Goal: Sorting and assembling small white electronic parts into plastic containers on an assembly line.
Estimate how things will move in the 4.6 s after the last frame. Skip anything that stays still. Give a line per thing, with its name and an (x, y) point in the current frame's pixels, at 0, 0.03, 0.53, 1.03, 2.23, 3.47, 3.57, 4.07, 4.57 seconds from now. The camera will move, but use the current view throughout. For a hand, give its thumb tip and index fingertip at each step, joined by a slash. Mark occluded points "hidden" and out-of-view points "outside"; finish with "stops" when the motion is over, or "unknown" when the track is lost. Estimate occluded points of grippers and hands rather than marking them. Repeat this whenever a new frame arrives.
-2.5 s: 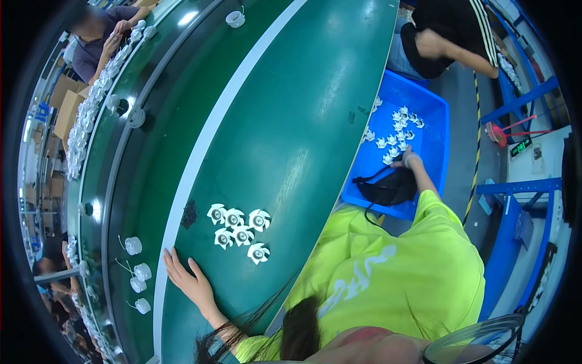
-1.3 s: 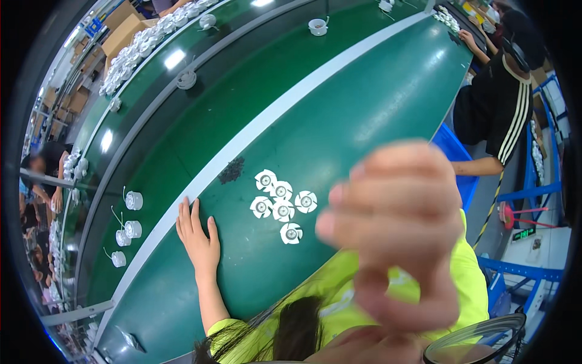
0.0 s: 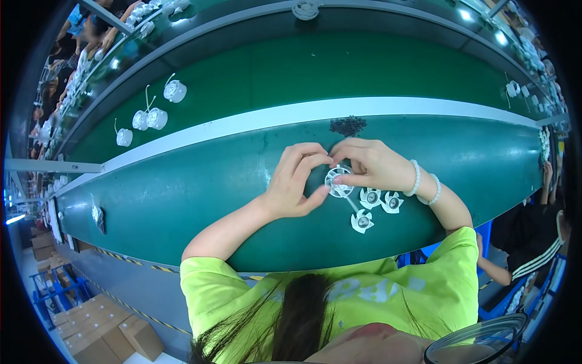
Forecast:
white round fan housing with wire: (340, 181) (340, 181) (334, 178) (258, 103) (148, 96) stops
white round fan housing with wire: (511, 90) (511, 90) (511, 90) (511, 90) (478, 88) (356, 141) (352, 140) (369, 95) (344, 69)
small white fan impeller: (403, 127) (403, 127) (403, 127) (403, 127) (403, 127) (410, 149) (408, 149) (422, 111) hidden
left hand: (324, 180)/(331, 159) (327, 182)/(334, 160) (329, 189)/(341, 160) (256, 120)/(246, 95) (260, 129)/(248, 112) (256, 122)/(242, 106) (254, 120)/(241, 105) (250, 116)/(237, 102) unknown
right hand: (342, 175)/(338, 162) (342, 176)/(338, 163) (421, 71)/(412, 70) (406, 76)/(398, 79) (464, 94)/(470, 90) (368, 153)/(364, 132) (367, 153)/(363, 131) (383, 110)/(393, 88) (390, 103)/(406, 84)

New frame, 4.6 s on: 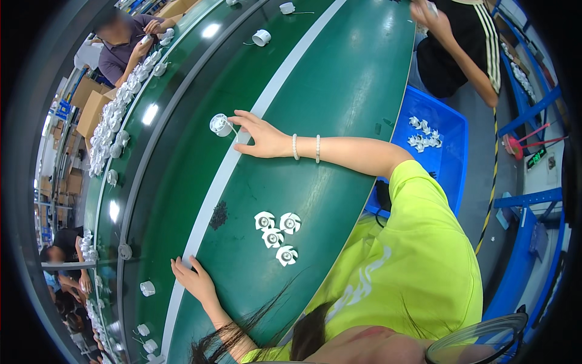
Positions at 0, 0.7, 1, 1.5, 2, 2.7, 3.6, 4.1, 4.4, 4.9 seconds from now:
white round fan housing with wire: (261, 38) (261, 38) (240, 66) (196, 170) (185, 175) (217, 270) (179, 164) stops
small white fan impeller: (290, 223) (290, 223) (290, 223) (290, 223) (290, 223) (290, 223) (290, 223) (290, 223) (290, 223) (281, 215)
small white fan impeller: (273, 238) (273, 238) (273, 238) (273, 238) (273, 238) (273, 238) (273, 238) (273, 238) (273, 238) (260, 235)
small white fan impeller: (286, 256) (286, 256) (286, 256) (286, 256) (286, 256) (286, 256) (286, 256) (286, 256) (286, 256) (275, 260)
right hand: (238, 147)/(229, 119) (254, 66)/(251, 52) (251, 75)/(248, 61) (251, 140)/(246, 135) (251, 144)/(242, 140) (272, 221)/(243, 217) (252, 134)/(235, 126) (252, 181)/(236, 179) (298, 271)/(283, 274) (284, 266)/(271, 269)

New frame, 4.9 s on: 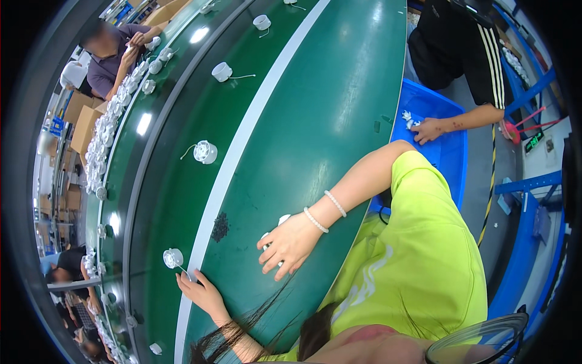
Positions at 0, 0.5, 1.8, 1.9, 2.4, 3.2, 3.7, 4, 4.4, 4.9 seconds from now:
white round fan housing with wire: (222, 72) (222, 72) (222, 72) (222, 72) (210, 113) (276, 170) (294, 120) (292, 123) (283, 116) (274, 157)
small white fan impeller: (285, 220) (277, 223) (293, 190) (294, 188) (294, 188) (294, 188) (294, 188) (294, 188) (294, 188) hidden
small white fan impeller: (266, 240) (258, 243) (286, 201) stops
small white fan impeller: (281, 264) (272, 265) (290, 220) stops
right hand: (290, 271)/(278, 274) (283, 274)/(270, 277) (252, 236)/(234, 232) (223, 179)/(206, 176) (232, 124)/(220, 114) (292, 171)/(279, 167) (286, 178)/(280, 167) (289, 180)/(284, 170) (290, 151)/(285, 145) (292, 177)/(285, 174)

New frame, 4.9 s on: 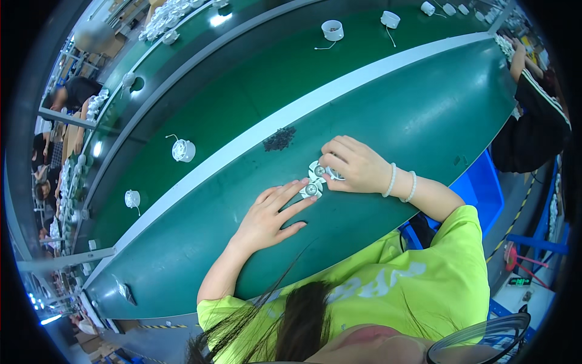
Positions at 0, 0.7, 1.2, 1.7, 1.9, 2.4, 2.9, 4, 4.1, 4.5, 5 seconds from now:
white round fan housing with wire: (334, 169) (341, 156) (338, 158) (285, 112) (161, 169) stops
white round fan housing with wire: (332, 30) (332, 30) (332, 30) (332, 30) (323, 41) (302, 69) (303, 185) (314, 181) (314, 182) (319, 126) (192, 105)
white round fan housing with wire: (390, 19) (390, 19) (390, 19) (390, 19) (390, 19) (390, 19) (390, 19) (390, 19) (390, 19) (390, 19) (265, 67)
right hand: (330, 165)/(327, 160) (335, 155)/(334, 151) (332, 156)/(331, 150) (284, 111)/(279, 103) (262, 72)/(250, 61) (306, 80)/(309, 59) (327, 194)/(304, 164) (332, 192)/(309, 172) (332, 192)/(309, 172) (326, 145)/(315, 116) (293, 80)/(278, 72)

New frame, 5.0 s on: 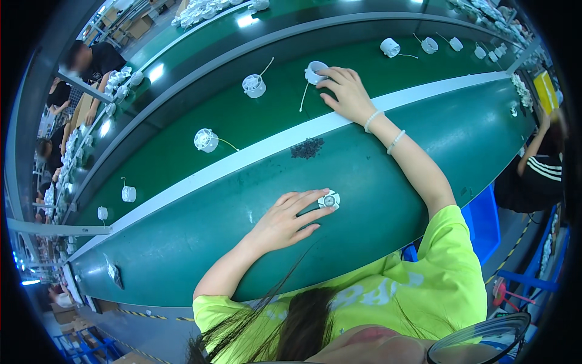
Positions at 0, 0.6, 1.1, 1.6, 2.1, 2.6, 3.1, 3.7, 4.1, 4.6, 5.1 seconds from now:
white round fan housing with wire: (316, 72) (327, 180) (341, 196) (358, 187) (379, 171) (365, 68) stops
white round fan housing with wire: (390, 47) (390, 47) (390, 47) (390, 47) (390, 47) (390, 47) (353, 49) (391, 47) (287, 181) (315, 169) (315, 169)
white round fan housing with wire: (429, 45) (429, 45) (429, 45) (429, 45) (429, 45) (429, 45) (429, 45) (419, 47) (278, 157) (312, 142) (312, 142)
left hand: (315, 225)/(333, 206) (306, 218)/(318, 203) (306, 214)/(317, 205) (313, 207)/(324, 197) (331, 197)/(343, 187) (354, 187)/(365, 177) (358, 178)/(367, 170) (375, 158)/(383, 152) (402, 176)/(408, 172) (404, 166)/(410, 161) (395, 154)/(405, 152)
right hand: (331, 91)/(321, 81) (336, 172)/(324, 156) (335, 198)/(325, 191) (337, 191)/(328, 186) (361, 172)/(352, 169) (369, 85)/(363, 79) (345, 59)/(338, 46) (382, 61)/(377, 43) (286, 194)/(262, 186) (378, 72)/(373, 62) (450, 104)/(447, 101)

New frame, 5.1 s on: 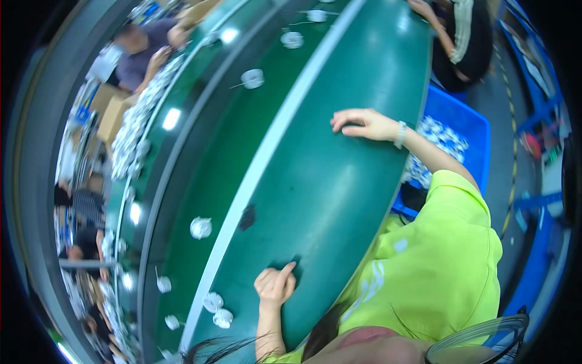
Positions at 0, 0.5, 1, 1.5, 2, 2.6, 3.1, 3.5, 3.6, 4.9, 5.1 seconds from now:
bunch of white fan impellers: (435, 146) (435, 146) (435, 146) (425, 149) (425, 147) (422, 152) (432, 149) (440, 93) (401, 104) (318, 182) (318, 182)
left hand: (284, 273)/(293, 267) (430, 231)/(432, 212) (410, 154)/(405, 161) (412, 156)/(412, 166) (405, 156)/(403, 166) (402, 147)/(405, 156) (424, 140)/(425, 137) (446, 97)/(433, 82) (409, 109)/(387, 96) (448, 155)/(447, 136) (439, 132)/(435, 125)
right hand: (346, 127)/(339, 126) (460, 139)/(464, 133) (438, 134)/(449, 131) (439, 143)/(445, 144) (433, 134)/(435, 132) (410, 130)/(414, 123) (435, 142)/(431, 138) (468, 98)/(447, 83) (432, 102)/(402, 84) (418, 68)/(415, 62) (432, 97)/(432, 91)

